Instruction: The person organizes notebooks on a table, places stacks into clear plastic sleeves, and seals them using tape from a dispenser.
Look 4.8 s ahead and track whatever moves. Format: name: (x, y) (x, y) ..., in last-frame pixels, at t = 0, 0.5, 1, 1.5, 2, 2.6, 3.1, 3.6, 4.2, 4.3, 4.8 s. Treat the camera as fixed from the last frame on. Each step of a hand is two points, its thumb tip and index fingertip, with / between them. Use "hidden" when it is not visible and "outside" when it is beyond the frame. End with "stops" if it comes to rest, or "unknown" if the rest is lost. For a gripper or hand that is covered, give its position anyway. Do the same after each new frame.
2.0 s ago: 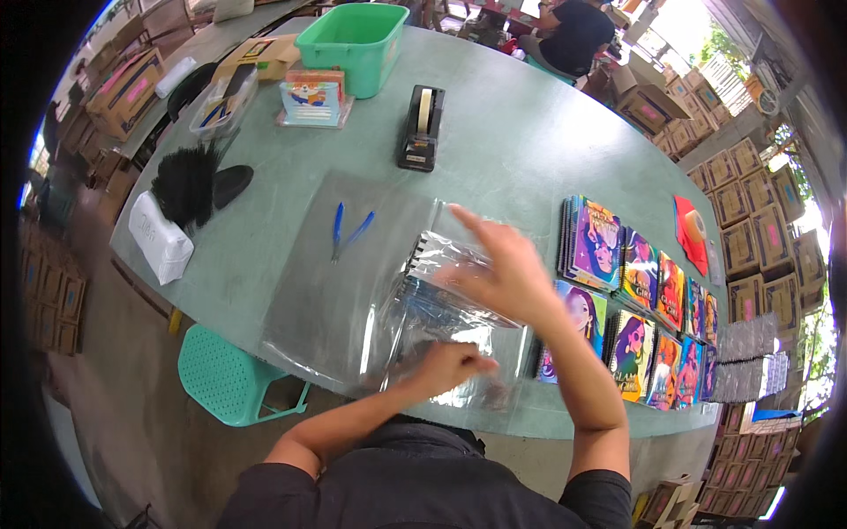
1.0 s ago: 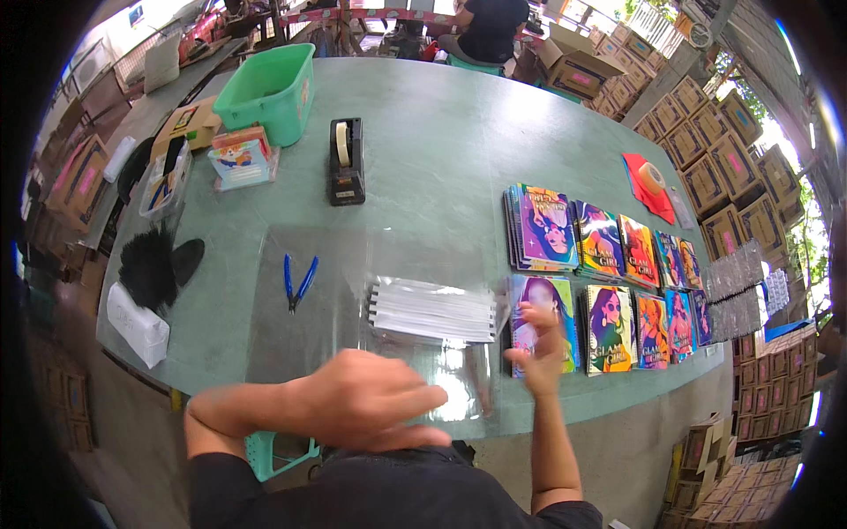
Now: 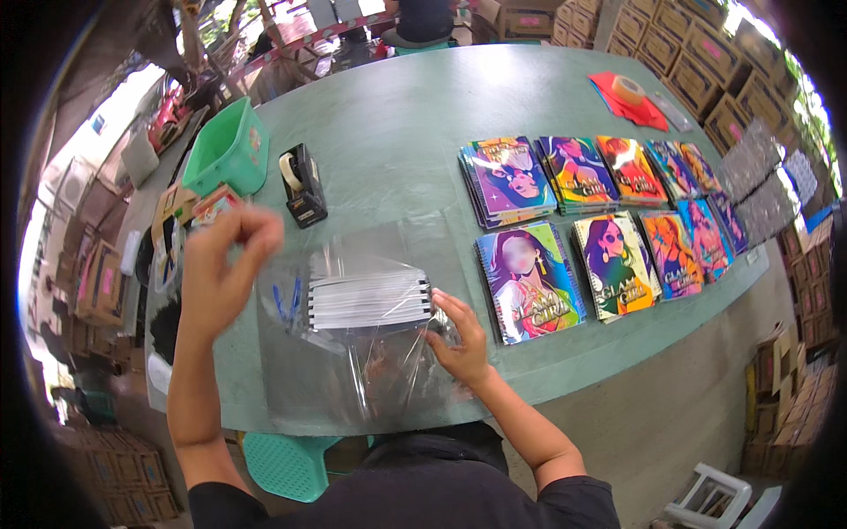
plastic-wrapped bundle of spiral notebooks: (371, 302) (373, 298) (369, 300) (372, 295) (364, 298) (361, 288) (370, 299) (361, 298) (351, 299) (344, 295) (342, 292)
left hand: (277, 239)/(274, 221) (318, 375)/(315, 338) (328, 368)/(324, 331) (323, 375)/(322, 331) (297, 301)/(306, 293) (328, 430)/(340, 424) (361, 301)/(358, 297) (327, 267)/(323, 250) (362, 332)/(356, 312) (336, 338)/(327, 306) (369, 323)/(368, 294)
right hand: (426, 333)/(436, 297) (431, 284)/(425, 276) (421, 297)/(418, 283) (430, 319)/(439, 274) (416, 326)/(384, 303) (424, 329)/(379, 302) (414, 330)/(379, 305) (415, 328)/(379, 313) (406, 332)/(383, 305) (401, 339)/(383, 307) (409, 338)/(392, 306)

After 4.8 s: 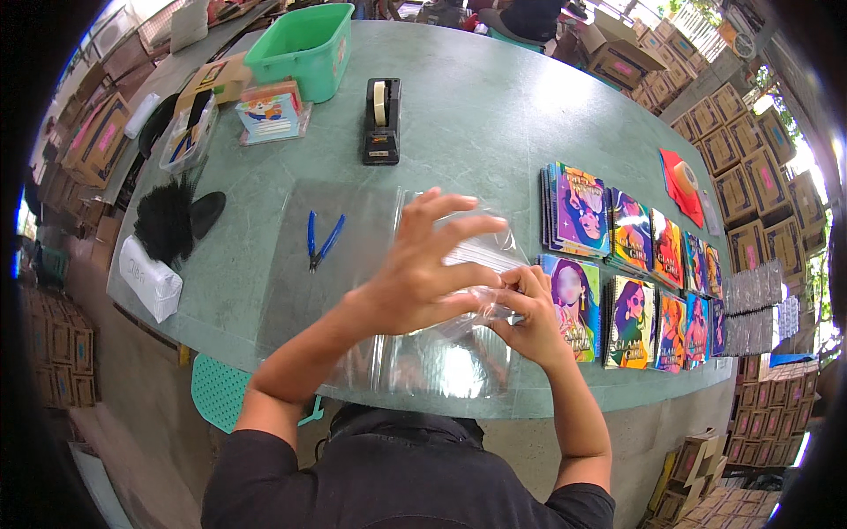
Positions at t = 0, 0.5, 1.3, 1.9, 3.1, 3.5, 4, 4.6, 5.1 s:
plastic-wrapped bundle of spiral notebooks: (463, 271) (458, 277) (454, 274) (459, 283) (453, 284) (448, 269) (435, 321) (703, 371) (772, 321)
left hand: (466, 308)/(489, 283) (442, 340)/(456, 247) (496, 226)/(505, 188) (445, 270)/(450, 260) (387, 148)/(388, 162) (379, 261)/(393, 282) (352, 319)/(376, 320) (631, 415)/(637, 387) (684, 361)/(687, 351)
right hand: (478, 329)/(479, 295) (465, 301)/(483, 293) (474, 284)/(482, 258) (484, 275)/(481, 261) (486, 315)/(449, 283) (480, 304)/(449, 269) (536, 339)/(530, 331) (710, 370)/(705, 346) (779, 334)/(775, 333)

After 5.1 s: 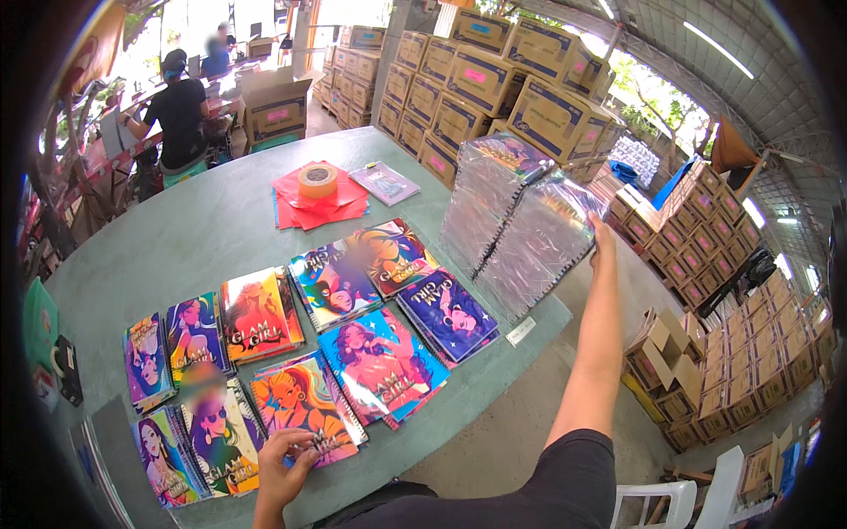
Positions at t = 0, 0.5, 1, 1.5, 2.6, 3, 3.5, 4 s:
stack of spiral notebooks with blue-pink backs: hidden hidden hidden hidden outside (315, 417) (328, 404) (391, 367)
left hand: (315, 453)/(309, 439) (332, 453)/(329, 439) (297, 462)/(295, 448) (132, 376)/(125, 383) (146, 461)/(141, 463) (247, 446)/(228, 430) (281, 431)/(269, 428) (252, 321)/(232, 317)
right hand: (589, 213)/(585, 216) (623, 432)/(638, 409) outside (264, 462)/(254, 437) (349, 526)/(329, 520) (332, 406)/(324, 392) (349, 375)/(343, 371) (405, 359)/(401, 345)

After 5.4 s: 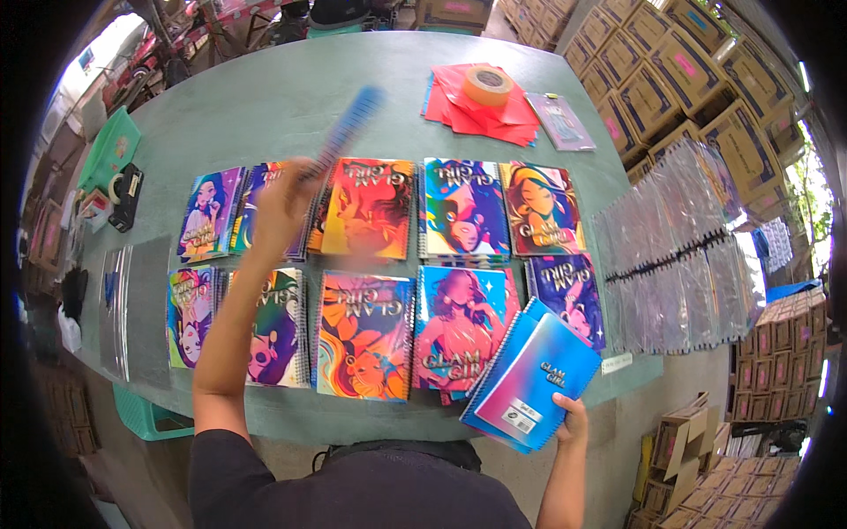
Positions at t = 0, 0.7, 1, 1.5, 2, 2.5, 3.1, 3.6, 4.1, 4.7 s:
stack of spiral notebooks with blue-pink backs: (533, 378) (528, 385) (536, 389) (539, 398) (545, 389) (531, 402) (454, 427) (184, 462) (90, 341) (109, 344)
blue-handled cutting pliers: (109, 294) (109, 294) (109, 294) (109, 294) (109, 294) (109, 294) (109, 294) (109, 294) (109, 294) (87, 290)
left hand: (325, 199)/(313, 183) (535, 318)/(517, 297) (493, 240)/(474, 203) (495, 310)/(502, 294) (518, 211)/(498, 182) (576, 357)/(599, 345) (424, 418)/(433, 395) (160, 463)/(161, 435) (66, 361)/(81, 326) (102, 309)/(101, 294)
right hand: (560, 391)/(554, 369) (569, 399)/(554, 380) (548, 411)/(546, 384) (574, 412)/(558, 392) (558, 419)/(552, 395) (549, 419)/(541, 397) (497, 426)/(484, 397) (201, 427)/(206, 425) (112, 357)/(118, 311) (117, 365)/(131, 328)

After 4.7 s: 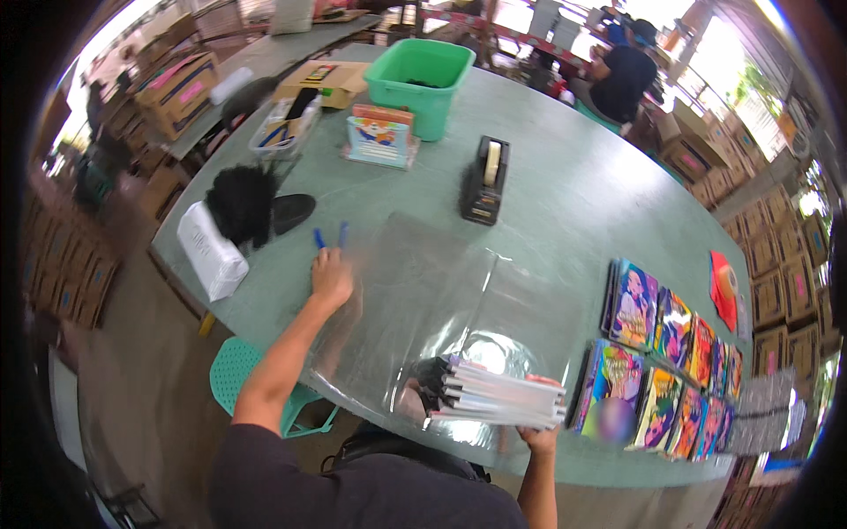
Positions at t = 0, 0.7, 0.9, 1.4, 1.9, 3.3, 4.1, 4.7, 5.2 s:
stack of spiral notebooks with blue-pink backs: (500, 394) (461, 352) (464, 346) (488, 337) (469, 333) stops
clear plastic wrapping sheet: (443, 331) (443, 331) (443, 331) (443, 331) (443, 331) (465, 339) stops
left hand: (356, 288)/(361, 266) (424, 375)/(427, 312) (421, 371)/(431, 336) (436, 378)/(437, 330) (447, 364)/(440, 354) (404, 324)/(397, 302) (510, 430)/(498, 424) (438, 300)/(433, 282) (432, 295)/(424, 275)
right hand: (513, 426)/(538, 379) (453, 381)/(512, 343) (449, 380)/(502, 347) (462, 385)/(483, 359) (470, 379)/(483, 372) (545, 372)/(546, 364) (595, 360)/(546, 356) (548, 327)/(550, 357) (549, 352)/(555, 364)

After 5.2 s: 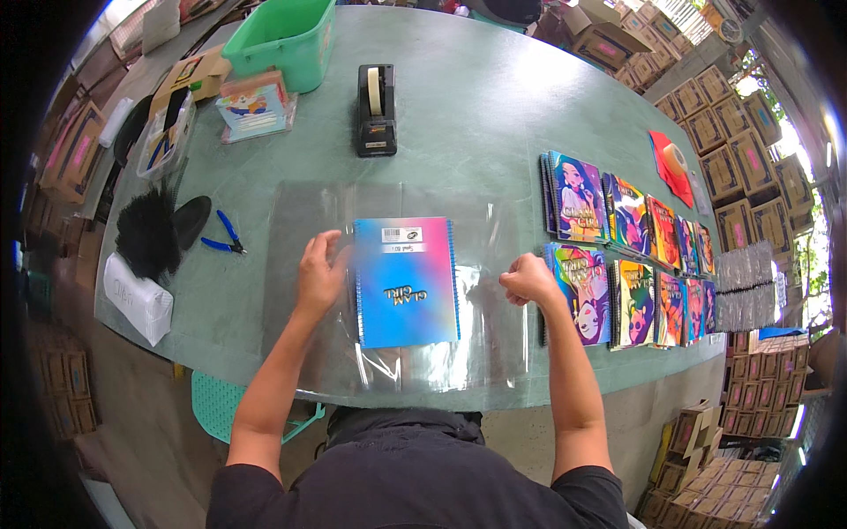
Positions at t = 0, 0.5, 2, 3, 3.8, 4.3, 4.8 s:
clear plastic wrapping sheet: (404, 284) (378, 281) (357, 282) (382, 281) (404, 274) (408, 279) (399, 280)
left hand: (353, 249)/(340, 231) (390, 253)/(385, 220) (307, 224)/(309, 222) (427, 301)/(414, 302) (387, 115)/(380, 125) (428, 263)/(424, 256) (387, 262)/(361, 228)
right hand: (500, 275)/(511, 285) (405, 288)/(415, 287) (390, 303)/(401, 268) (415, 310)/(404, 271) (422, 301)/(423, 241) (417, 300)/(434, 223) (421, 294)/(428, 237)

